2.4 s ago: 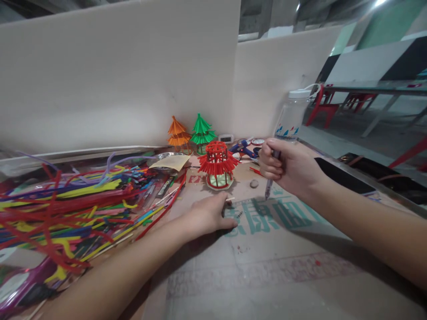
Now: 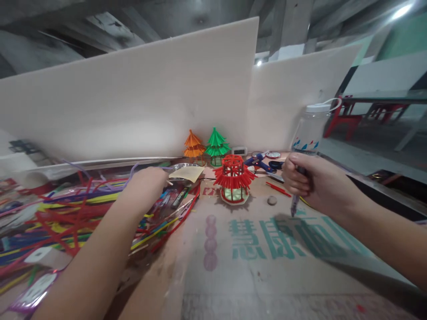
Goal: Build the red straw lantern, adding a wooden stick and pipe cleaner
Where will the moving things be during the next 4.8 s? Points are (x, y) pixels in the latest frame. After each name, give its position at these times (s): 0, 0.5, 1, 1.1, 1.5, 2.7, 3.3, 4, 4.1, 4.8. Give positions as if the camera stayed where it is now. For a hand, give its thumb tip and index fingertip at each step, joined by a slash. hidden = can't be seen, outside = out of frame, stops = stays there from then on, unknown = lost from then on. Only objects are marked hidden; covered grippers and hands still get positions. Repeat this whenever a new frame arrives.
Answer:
purple pen: (298, 190) (296, 191) (295, 192) (296, 192) (305, 207) (280, 224) (285, 224) (295, 211) stops
short wooden stick: hidden hidden hidden hidden (242, 207) (258, 228) stops
left hand: (160, 184)/(162, 190) (158, 181)/(161, 186) (174, 177)/(173, 176) (176, 178)/(174, 174) (235, 196)/(240, 201) (252, 226)/(256, 216) (251, 233)/(248, 237) stops
right hand: (283, 155)/(295, 173) (282, 157)/(295, 175) (279, 159)/(294, 176) (281, 157)/(294, 175) (299, 154)/(291, 174) (265, 231)/(270, 231) (264, 232)/(273, 235) (261, 221)/(269, 220) (260, 221)/(270, 221) (259, 224)/(269, 224)

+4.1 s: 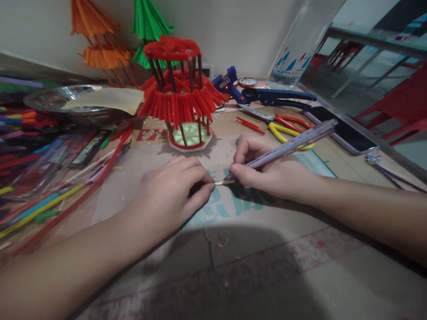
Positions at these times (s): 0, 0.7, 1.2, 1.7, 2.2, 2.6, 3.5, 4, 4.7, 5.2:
purple pen: (282, 151) (278, 152) (277, 151) (275, 152) (273, 154) (272, 153) (296, 166) (250, 183) (252, 188) (253, 186)
short wooden stick: (223, 182) (221, 182) (221, 183) (222, 183) (221, 183) (222, 183) (224, 189) (209, 179) (217, 182) (217, 179)
right hand: (227, 171)/(241, 169) (225, 175)/(239, 173) (225, 172)/(239, 172) (226, 174)/(240, 172) (227, 175)/(238, 173) (226, 172)/(239, 172) (230, 177)/(234, 177) (222, 178)/(221, 177) (221, 183)/(223, 183) (224, 180)/(224, 182)

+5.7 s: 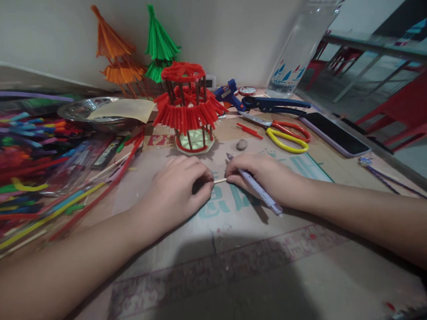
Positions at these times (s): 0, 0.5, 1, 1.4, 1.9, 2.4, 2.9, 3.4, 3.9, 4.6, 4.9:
purple pen: (254, 184) (279, 169) (269, 159) (266, 160) (267, 160) (266, 161) (266, 161) (278, 166) (272, 163) (267, 163) (267, 163)
right hand: (227, 179)/(228, 180) (233, 165)/(228, 166) (222, 172)/(237, 172) (222, 172)/(235, 173) (221, 173)/(235, 173) (221, 173)/(235, 173) (220, 174)/(235, 174) (224, 170)/(233, 169) (223, 173)/(239, 171) stops

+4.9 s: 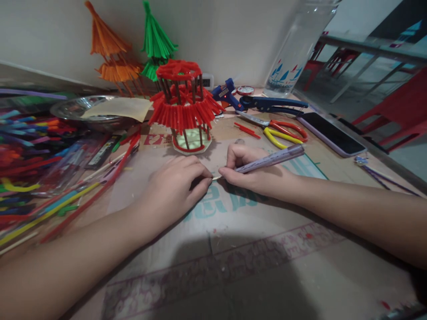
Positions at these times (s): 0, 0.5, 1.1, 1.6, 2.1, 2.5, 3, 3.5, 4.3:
purple pen: (264, 163) (259, 182) (264, 163) (261, 162) stops
left hand: (210, 179)/(208, 184) (208, 177)/(208, 179) (208, 178)/(205, 182) (209, 177)/(207, 182) (209, 177)/(206, 182) (209, 178)/(206, 182) (208, 178)/(205, 182) (209, 178)/(205, 182) (219, 184)/(211, 185)
right hand: (219, 172)/(234, 172) (222, 172)/(221, 174) (225, 174)/(231, 172) (226, 173)/(232, 172) (226, 173)/(231, 172) (226, 172)/(232, 172) (225, 172)/(231, 172) (225, 172)/(231, 173) (232, 167)/(225, 172)

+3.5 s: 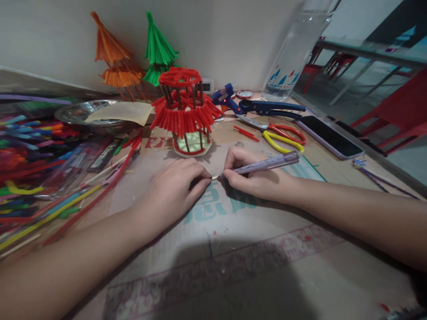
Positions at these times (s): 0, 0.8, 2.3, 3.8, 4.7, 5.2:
purple pen: (260, 165) (256, 165) (246, 167) hidden hidden hidden
short wooden stick: (215, 178) (215, 177) hidden (217, 177) (277, 19) (337, 5)
left hand: (209, 180)/(205, 184) (218, 187)/(211, 187) (219, 198)/(223, 179) (176, 170)/(174, 178) (171, 178)/(169, 184) (245, 161)/(247, 162)
right hand: (225, 175)/(231, 175) (231, 170)/(225, 175) (291, 125)/(278, 159) (234, 166)/(228, 172) outside unknown

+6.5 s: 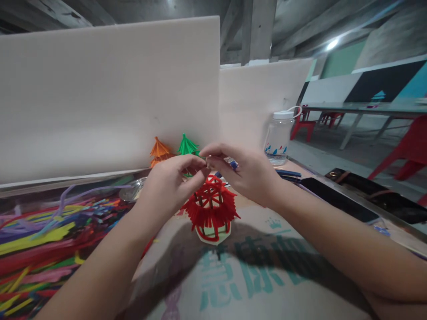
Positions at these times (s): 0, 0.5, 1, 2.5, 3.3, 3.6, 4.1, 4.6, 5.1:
short wooden stick: (207, 165) (199, 161) (202, 168) (194, 160) (200, 162) (200, 163) (201, 163) (201, 163) (190, 159)
red pagoda-shaped lantern: (211, 209) (211, 209) (214, 226) stops
blue hot glue gun: (229, 173) (229, 173) (229, 173) (267, 160) (276, 184) (277, 183) (275, 183) (276, 184) (258, 168)
left hand: (205, 171)/(206, 173) (201, 165)/(199, 172) (205, 171)/(203, 179) (198, 153)/(199, 158) (206, 150)/(201, 168) (208, 152)/(202, 169) (209, 151)/(201, 170) (207, 150)/(202, 170) (195, 146)/(190, 164)
right hand: (212, 158)/(200, 162) (223, 201)/(206, 179) (218, 217)/(208, 193) (248, 171)/(241, 169) (251, 207)/(250, 190) (253, 204)/(251, 184) (250, 205)/(250, 183) (253, 204)/(252, 186) (247, 179)/(247, 177)

